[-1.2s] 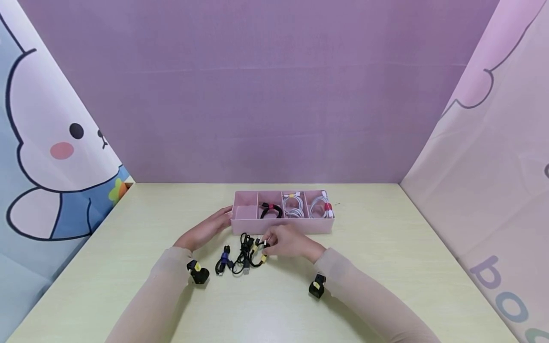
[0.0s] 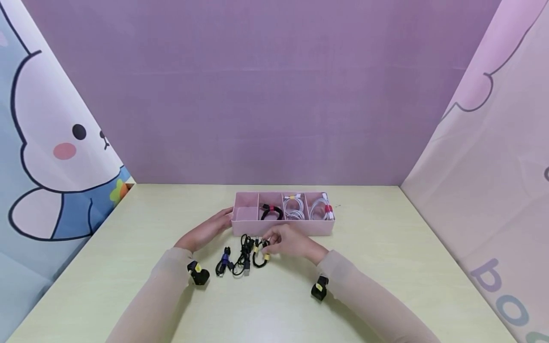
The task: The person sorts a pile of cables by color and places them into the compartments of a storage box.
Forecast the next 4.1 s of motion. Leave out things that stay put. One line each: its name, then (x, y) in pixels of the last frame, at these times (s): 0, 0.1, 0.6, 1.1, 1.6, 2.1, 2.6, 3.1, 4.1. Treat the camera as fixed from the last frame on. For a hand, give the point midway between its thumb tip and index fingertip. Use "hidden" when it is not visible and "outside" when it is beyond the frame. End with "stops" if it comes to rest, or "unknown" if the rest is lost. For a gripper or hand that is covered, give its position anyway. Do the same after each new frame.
coiled black cable with yellow ties: (260, 253) (260, 253) (261, 250) (263, 246) (263, 241) (264, 237) (265, 228) (266, 222) (271, 210)
right hand: (260, 248) (261, 248) (262, 243) (264, 239) (265, 235) (265, 231) (266, 223) (268, 215) (273, 203)

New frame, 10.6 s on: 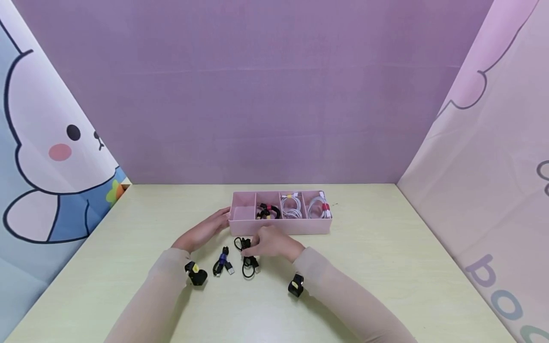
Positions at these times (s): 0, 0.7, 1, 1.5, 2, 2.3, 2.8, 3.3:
plain black bundled cable: (247, 257) (249, 256) (249, 255) (248, 254) (250, 251) (250, 248) (251, 242) (250, 232)
right hand: (248, 256) (247, 257) (247, 256) (246, 255) (246, 249) (248, 248) (247, 241) (247, 230)

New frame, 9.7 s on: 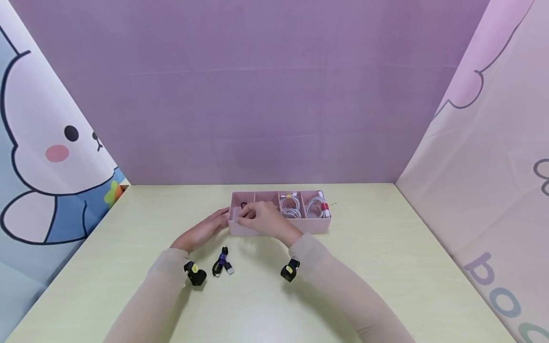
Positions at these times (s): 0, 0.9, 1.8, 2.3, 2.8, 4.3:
black cable with blue tie: (222, 261) (222, 261) (222, 261) (222, 261) (223, 261) (234, 259)
right hand: (236, 219) (229, 243) (224, 254) (223, 256) (223, 259) (231, 261)

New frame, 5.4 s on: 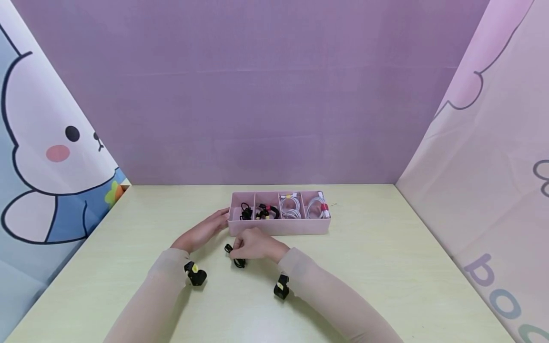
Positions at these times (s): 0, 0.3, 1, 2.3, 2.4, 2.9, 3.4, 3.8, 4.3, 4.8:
black cable with blue tie: (236, 256) (236, 256) (236, 251) (234, 240) (234, 240) (237, 232) (238, 224) (239, 219) (241, 211) (241, 205)
right hand: (231, 257) (231, 257) (231, 251) (231, 238) (231, 238) (233, 230) (235, 222) (236, 217) (237, 209) (236, 201)

